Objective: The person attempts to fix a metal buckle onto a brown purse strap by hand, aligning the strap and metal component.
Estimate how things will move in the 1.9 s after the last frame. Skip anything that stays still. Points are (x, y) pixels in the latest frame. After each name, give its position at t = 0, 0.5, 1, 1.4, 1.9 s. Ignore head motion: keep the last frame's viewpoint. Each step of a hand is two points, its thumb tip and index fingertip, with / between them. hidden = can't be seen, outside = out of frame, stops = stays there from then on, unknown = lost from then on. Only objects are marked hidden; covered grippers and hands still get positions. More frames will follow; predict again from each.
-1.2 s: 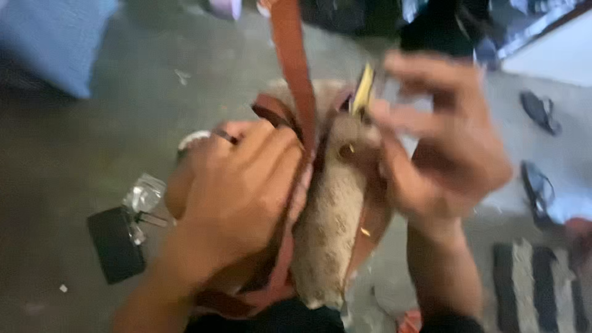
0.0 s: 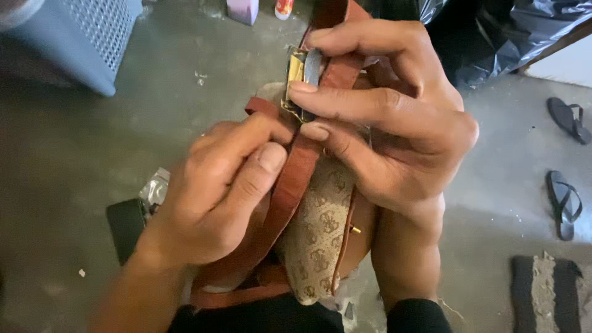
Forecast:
beige patterned purse with brown strap: (316, 217) (314, 217) (301, 208) (299, 209) (291, 215)
gold metal buckle: (298, 81) (348, 100) (329, 91) (320, 105) (285, 113)
left hand: (278, 151)/(287, 161) (285, 116)/(295, 124) (282, 111)/(282, 131) (271, 99)/(272, 127) (261, 92)/(262, 124)
right hand: (308, 112)/(303, 90) (355, 138)/(375, 123) (319, 123)/(345, 104) (315, 129)/(325, 131) (286, 154)/(285, 155)

